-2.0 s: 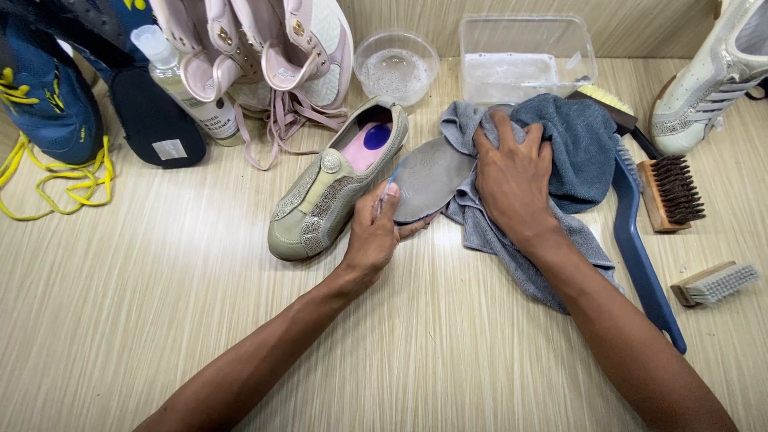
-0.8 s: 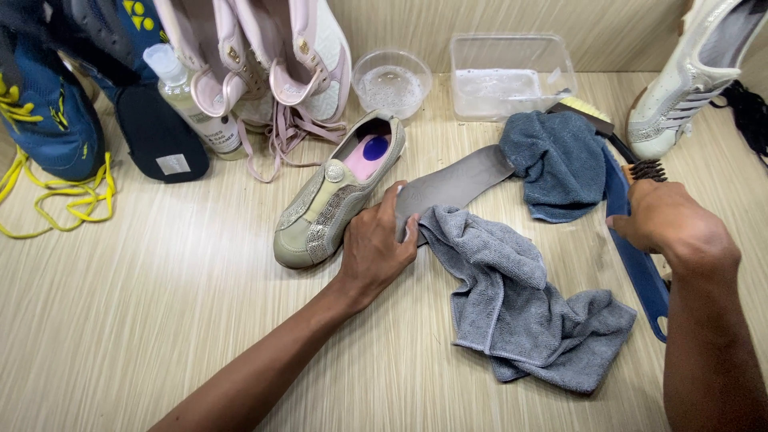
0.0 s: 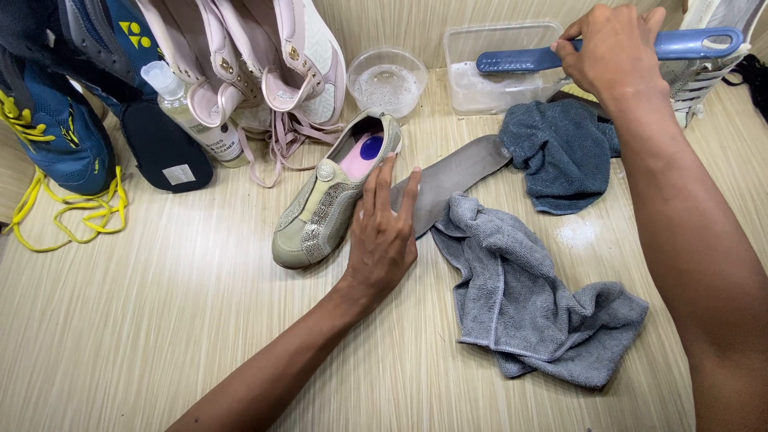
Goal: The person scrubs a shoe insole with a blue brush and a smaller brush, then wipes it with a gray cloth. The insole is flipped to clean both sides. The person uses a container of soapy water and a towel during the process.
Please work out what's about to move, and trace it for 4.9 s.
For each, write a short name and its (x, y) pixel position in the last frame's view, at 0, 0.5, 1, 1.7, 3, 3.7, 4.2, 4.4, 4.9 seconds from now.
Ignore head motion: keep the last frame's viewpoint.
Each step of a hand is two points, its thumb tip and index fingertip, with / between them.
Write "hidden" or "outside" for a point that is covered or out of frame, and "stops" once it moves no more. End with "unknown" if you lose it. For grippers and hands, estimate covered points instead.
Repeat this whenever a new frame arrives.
gray shoe insole: (448, 180) (422, 178) (427, 194) (435, 186) (439, 193) (415, 244) (410, 239) (418, 213) (420, 218)
long-handled blue brush: (612, 50) (640, 48) (509, 147) (526, 91) (482, 102) (472, 142) (462, 137) (499, 114) (513, 112)
beige slip-on shoe with silver trim: (335, 192) (318, 183) stops
left hand: (393, 214)/(415, 170) (393, 212)/(407, 190) (410, 221)/(412, 190) (427, 238)/(399, 180) (443, 238)/(394, 179) (418, 281)/(389, 238) (409, 276)/(384, 234) (414, 281)/(383, 233) (413, 286)/(385, 239)
right hand: (556, 42)/(564, 43) (576, 29)/(593, 32) (444, 142)/(489, 152) (461, 120)/(499, 90) (488, 56)/(492, 62) (503, 93)/(486, 117) (492, 87)/(480, 105) (541, 67)/(524, 85) (558, 69)/(536, 87)

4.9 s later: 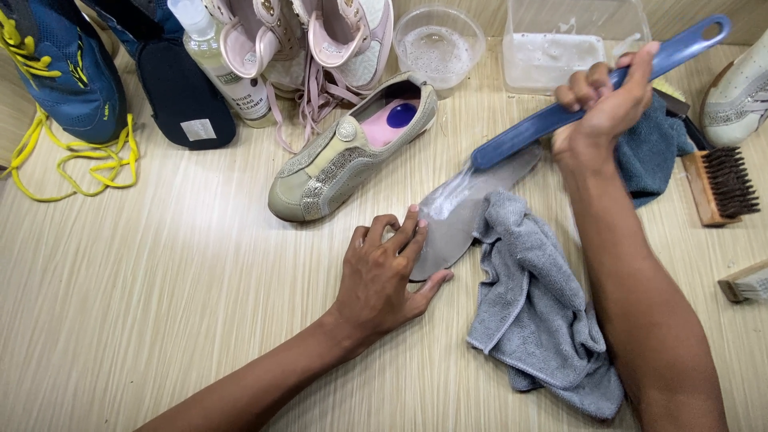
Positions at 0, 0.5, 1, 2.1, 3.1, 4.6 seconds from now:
gray shoe insole: (467, 204) (453, 226) (453, 228) (467, 205) (460, 205) (481, 178)
long-handled blue brush: (598, 95) (545, 114) (551, 124) (599, 93) (533, 105) (685, 6)
left hand: (452, 277)/(424, 223) (451, 276)/(425, 224) (450, 277)/(433, 244) (450, 277)/(430, 255) (439, 259)/(402, 229) (431, 240)/(434, 200)
right hand: (654, 48)/(618, 68) (591, 60)/(555, 87) (599, 73)/(564, 99) (659, 49)/(617, 73) (582, 55)/(550, 79) outside

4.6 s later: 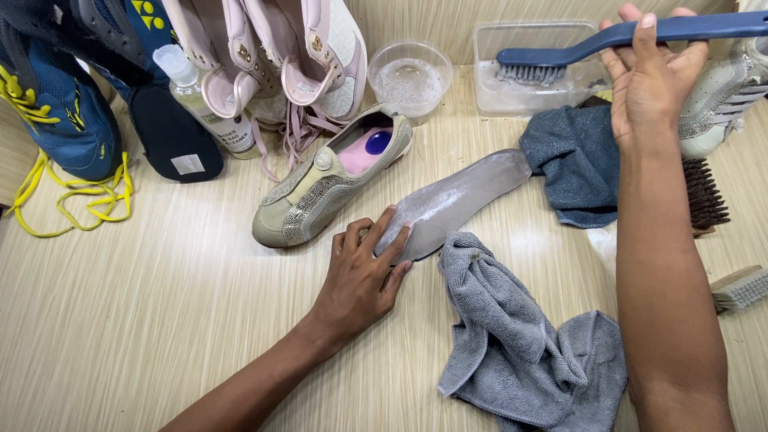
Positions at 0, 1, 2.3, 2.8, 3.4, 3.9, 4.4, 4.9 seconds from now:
gray shoe insole: (454, 202) (405, 216) (438, 203) (419, 251) (418, 260) (484, 178) (430, 208) (430, 209)
long-handled blue brush: (636, 34) (465, 208) (423, 264) (445, 207) (444, 211) (431, 223) (420, 284) (412, 288)
left hand: (408, 263)/(410, 224) (416, 284)/(386, 222) (396, 258)/(405, 210) (425, 265)/(408, 204) (423, 273)/(408, 214) (425, 273)/(413, 216) (390, 275)/(401, 210) (399, 261)/(400, 211)
right hand: (649, 16)/(674, 19) (436, 201)/(456, 195) (391, 277)/(403, 270) (413, 215)/(433, 210) (411, 230)/(432, 217) (407, 251)/(425, 227) (386, 299)/(406, 290) (371, 299)/(389, 293)

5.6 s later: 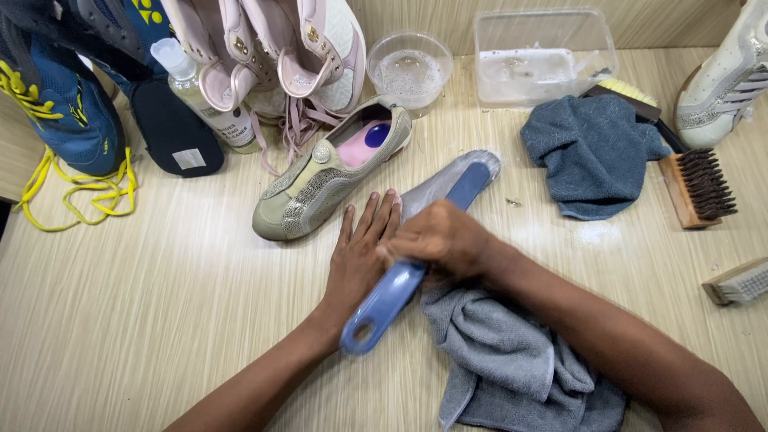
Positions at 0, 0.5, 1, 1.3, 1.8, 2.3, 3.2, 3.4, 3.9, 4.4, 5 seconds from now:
gray shoe insole: (432, 194) (437, 194) (438, 169) (442, 168) (438, 170) (435, 169) (428, 217) (434, 172) (468, 143) (440, 166) (434, 179)
long-handled blue brush: (420, 254) (452, 80) (456, 53) (457, 44) (467, 27) (403, 219) (440, 176) (412, 228) (427, 196) (414, 233) (420, 238)
left hand: (392, 250)/(400, 203) (425, 249)/(396, 194) (433, 217)/(407, 167) (433, 218)/(409, 167) (433, 224)/(406, 163) (408, 244)/(383, 173) (423, 243)/(413, 177) (394, 222)/(403, 177) (417, 243)/(406, 195) (374, 235)/(403, 179) (406, 240)/(404, 183)
right hand: (393, 278)/(403, 257) (388, 92)/(423, 83) (440, 62)/(434, 46) (441, 47)/(438, 34) (458, 12)/(459, 25) (363, 226)/(375, 214) (406, 174)/(427, 180) (376, 242)/(393, 230) (392, 213)/(408, 199) (389, 258)/(393, 235) (394, 270)/(403, 245)

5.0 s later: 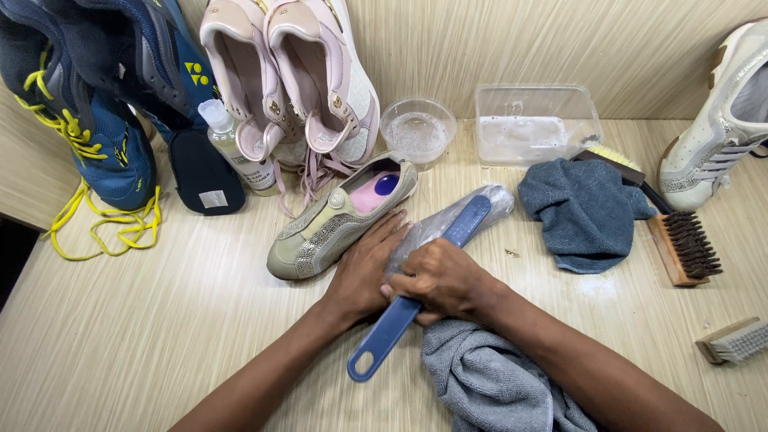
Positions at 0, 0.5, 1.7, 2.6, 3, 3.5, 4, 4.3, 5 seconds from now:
gray shoe insole: (437, 228) (430, 267) (462, 202) (446, 229) (449, 225) (456, 215) (457, 219) (438, 236) (461, 209)
long-handled blue brush: (422, 283) (442, 232) (436, 251) (485, 95) (469, 121) (490, 100) (475, 111) (451, 185) (427, 277)
left hand: (409, 285)/(408, 231) (422, 285)/(406, 230) (412, 281)/(409, 234) (433, 283)/(408, 218) (412, 237)/(409, 195) (431, 272)/(409, 198) (419, 271)/(407, 216) (423, 265)/(402, 225) (404, 270)/(411, 257)
right hand: (397, 313)/(406, 289) (416, 241)/(437, 243) (415, 262)/(436, 259) (461, 93)/(468, 98) (464, 127)/(451, 112) (496, 90)/(475, 89) (465, 114)/(438, 98) (420, 177)/(421, 182) (396, 275)/(406, 276)

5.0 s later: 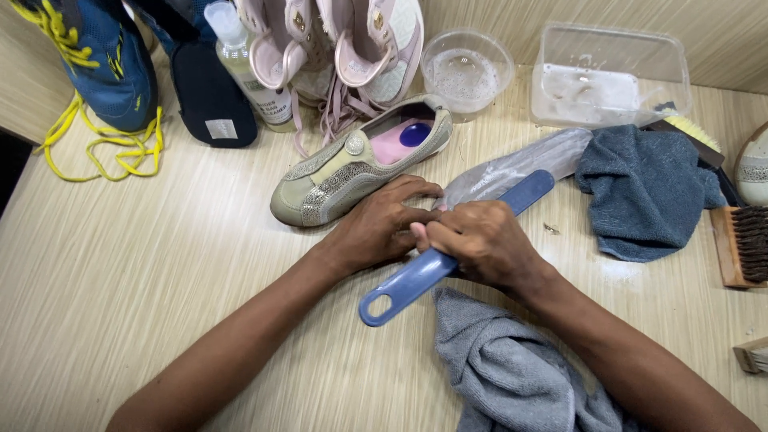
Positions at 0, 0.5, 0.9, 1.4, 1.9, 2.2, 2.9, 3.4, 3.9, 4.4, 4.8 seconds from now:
gray shoe insole: (509, 173) (514, 174) (507, 169) (537, 173) (564, 156) (556, 158) (560, 153) (536, 171) (567, 155) (564, 177) (555, 172)
long-handled blue brush: (458, 246) (435, 300) (471, 241) (443, 249) (477, 194) (479, 213) (491, 205) (450, 245) (490, 200) (477, 213) (455, 228)
left hand: (431, 234)/(441, 220) (440, 237)/(437, 221) (437, 236)/(433, 226) (439, 235)/(426, 226) (448, 245)/(439, 224) (442, 230)/(435, 228) (438, 234)/(431, 228) (438, 236)/(425, 233) (442, 233)/(429, 235) (448, 230)/(436, 228) (441, 216)/(451, 204)
right hand: (424, 239)/(434, 242) (391, 310)/(409, 299) (433, 250)/(443, 238) (400, 247)/(422, 243) (441, 195)/(462, 195) (437, 214)/(464, 217) (454, 194)/(479, 215) (419, 259)/(436, 244) (452, 203)/(475, 208) (440, 231)/(454, 214) (422, 227)/(435, 228)

